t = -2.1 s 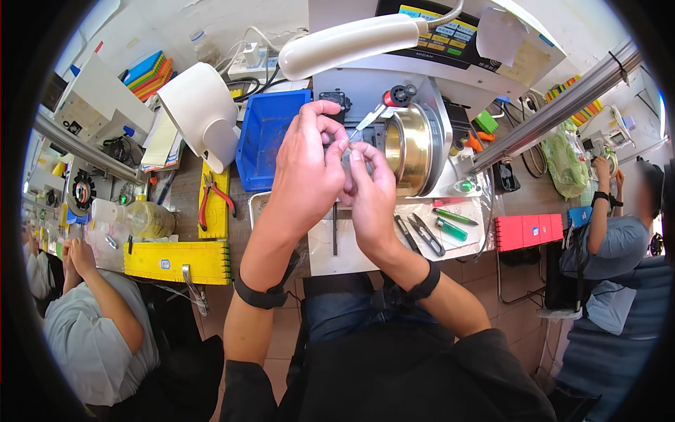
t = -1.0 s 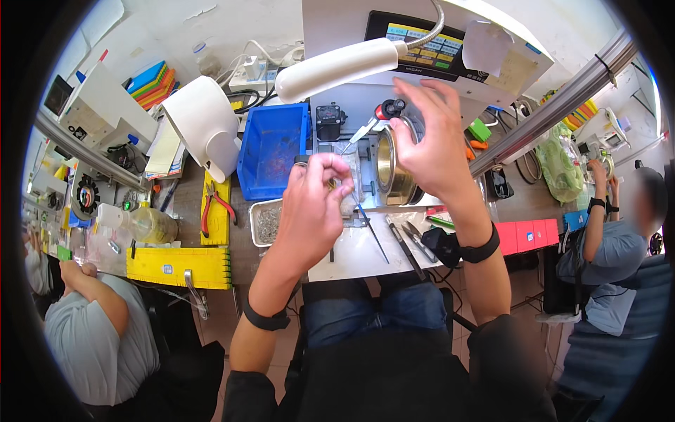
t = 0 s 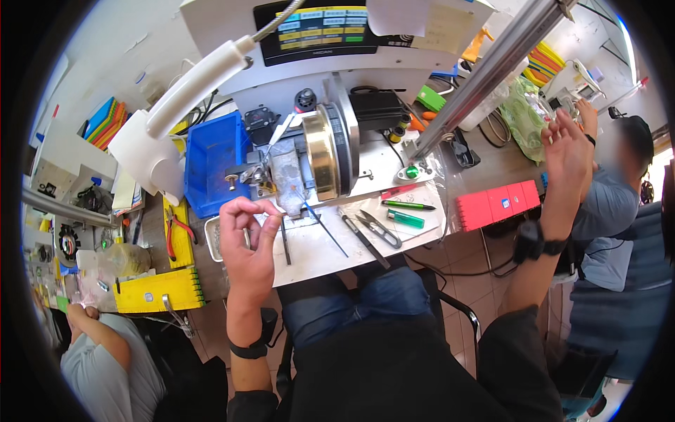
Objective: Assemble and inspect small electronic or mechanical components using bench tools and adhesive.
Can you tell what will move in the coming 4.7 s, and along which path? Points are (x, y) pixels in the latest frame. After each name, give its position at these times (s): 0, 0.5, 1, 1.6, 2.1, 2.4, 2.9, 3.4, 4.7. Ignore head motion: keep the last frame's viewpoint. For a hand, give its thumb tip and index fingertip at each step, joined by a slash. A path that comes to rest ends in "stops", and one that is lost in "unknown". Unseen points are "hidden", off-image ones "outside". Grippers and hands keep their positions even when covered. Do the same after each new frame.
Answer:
white glue bottle with blue nozzle: hidden (518, 66) (570, 95) (376, 210) (356, 206) (355, 206) (354, 205) (352, 205) (316, 262)
right hand: (560, 114)/(556, 106) (501, 65)/(508, 69) (574, 91)/(578, 93) (444, 201)/(372, 190) (399, 194)/(357, 185) (398, 190)/(355, 186) unknown

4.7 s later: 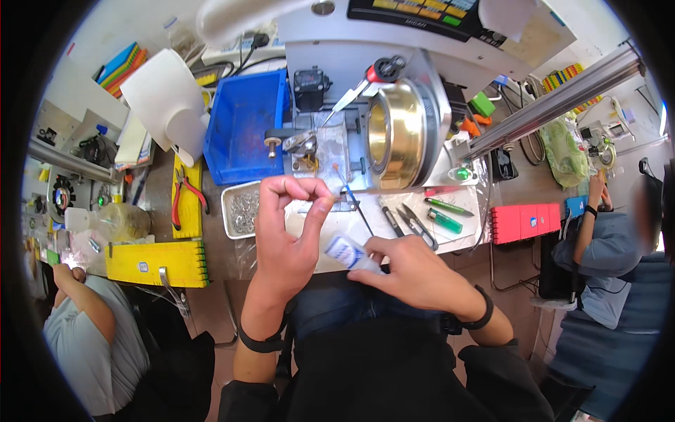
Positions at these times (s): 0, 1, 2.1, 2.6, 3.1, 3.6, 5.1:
white glue bottle with blue nozzle: (355, 256) (336, 248) (336, 248) (336, 248) (336, 248) (336, 248) (418, 203)
green lighter: (445, 220) (456, 220) (395, 277) (394, 277) (403, 269) hidden (409, 217)
left hand: (329, 202)/(305, 196) (328, 196)/(299, 191) (324, 194)/(292, 190) (325, 197)/(291, 193) (321, 196)/(292, 190) (334, 201)/(309, 203) (329, 201)/(297, 203)
right hand: (359, 276)/(368, 256) (450, 216)/(456, 203) (400, 258)/(396, 292) (397, 258)/(393, 292) (408, 248)/(391, 279) (389, 245)/(399, 217) (464, 199)/(418, 185)

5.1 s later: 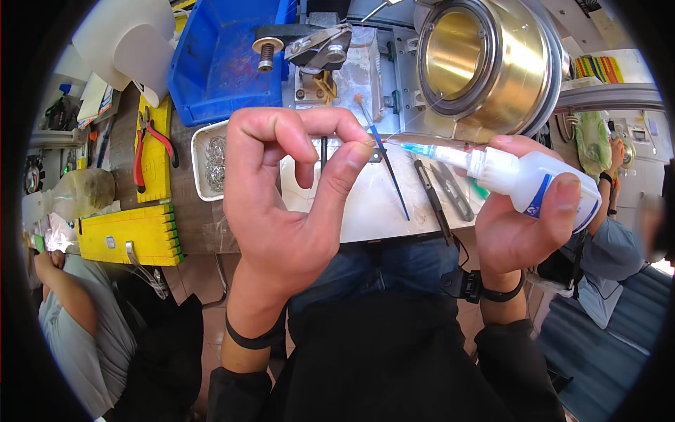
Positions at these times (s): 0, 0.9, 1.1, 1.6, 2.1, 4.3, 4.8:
white glue bottle with blue nozzle: (523, 180) (523, 179) (521, 180) (521, 181) (522, 183) (614, 79) hidden
tiny ring component with fine copper wire: (376, 145) (374, 144) (374, 143) (373, 143) (374, 143) (337, 139) (350, 139)
left hand: (359, 149)/(306, 151) (359, 148)/(307, 147) (357, 149)/(302, 154) (359, 148)/(306, 148) (356, 150)/(302, 155) (325, 141)/(280, 146) (336, 144)/(295, 151)
right hand: (567, 185)/(493, 144) (571, 184)/(501, 140) (567, 187)/(497, 146) (566, 188)/(495, 144) (564, 190)/(493, 145) (603, 71)/(604, 89) (557, 176)/(553, 167)

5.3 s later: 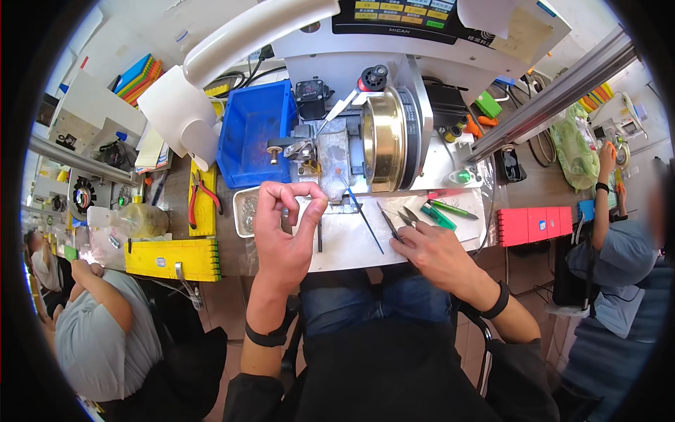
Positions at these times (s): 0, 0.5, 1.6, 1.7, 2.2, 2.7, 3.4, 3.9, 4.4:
dark metal utility knife: (394, 231) (444, 260) (369, 233) (369, 233) (368, 232) (364, 234) (364, 241) (402, 241) (399, 222)
tiny ring component with fine copper wire: (327, 200) (333, 201) (333, 204) (333, 204) (333, 203) (333, 203) (335, 205) (335, 206) (319, 182)
left hand: (322, 201)/(293, 206) (324, 201)/(297, 209) (324, 209)/(299, 216) (323, 208)/(298, 215) (324, 210)/(298, 216) (323, 209)/(298, 216) (324, 212)/(297, 218) (327, 210)/(301, 217) (315, 187)/(290, 198)
right hand: (413, 253)/(401, 242) (443, 283)/(444, 258) (372, 233)/(364, 213) unknown

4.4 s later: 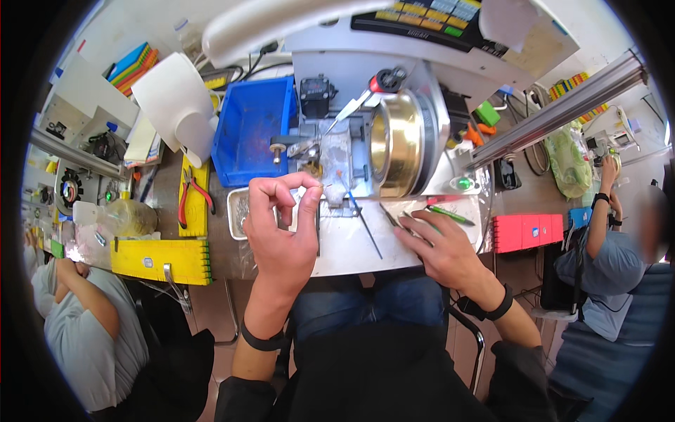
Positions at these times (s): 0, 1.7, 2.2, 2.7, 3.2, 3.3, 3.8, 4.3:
dark metal utility knife: (399, 228) hidden hidden (420, 247) stops
tiny ring component with fine copper wire: (323, 186) hidden hidden hidden (547, 344) (544, 328) (518, 305) (503, 306)
left hand: (317, 190)/(292, 201) (532, 268)/(565, 239) (562, 288)/(602, 253) (509, 258)/(514, 246) (524, 334)/(536, 299) (522, 332)/(530, 309) (503, 296)/(505, 285) (503, 297)/(502, 298)

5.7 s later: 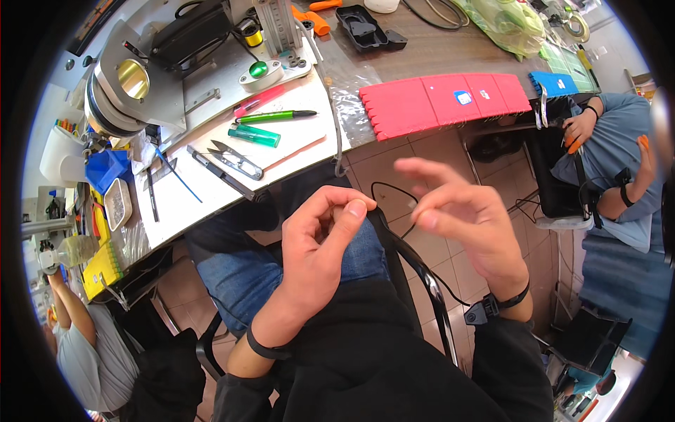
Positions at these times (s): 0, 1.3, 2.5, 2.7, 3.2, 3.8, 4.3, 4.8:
tiny ring component with fine copper wire: (412, 219) (446, 256) (373, 234) (373, 245) (370, 250) (365, 244) (370, 234) (419, 150)
left hand: (355, 201)/(366, 203) (345, 214)/(360, 208) (361, 242)/(359, 225) (362, 242)/(363, 209) (361, 248)/(366, 237) (354, 241)/(361, 230) (362, 234)/(368, 224) (378, 130)/(381, 117)
right hand: (424, 218)/(414, 211) (460, 249)/(451, 252) (388, 248)/(386, 237) (389, 254)/(387, 245) (385, 262)/(383, 252) (383, 258)/(373, 244) (385, 246)/(381, 236) (428, 163)/(417, 162)

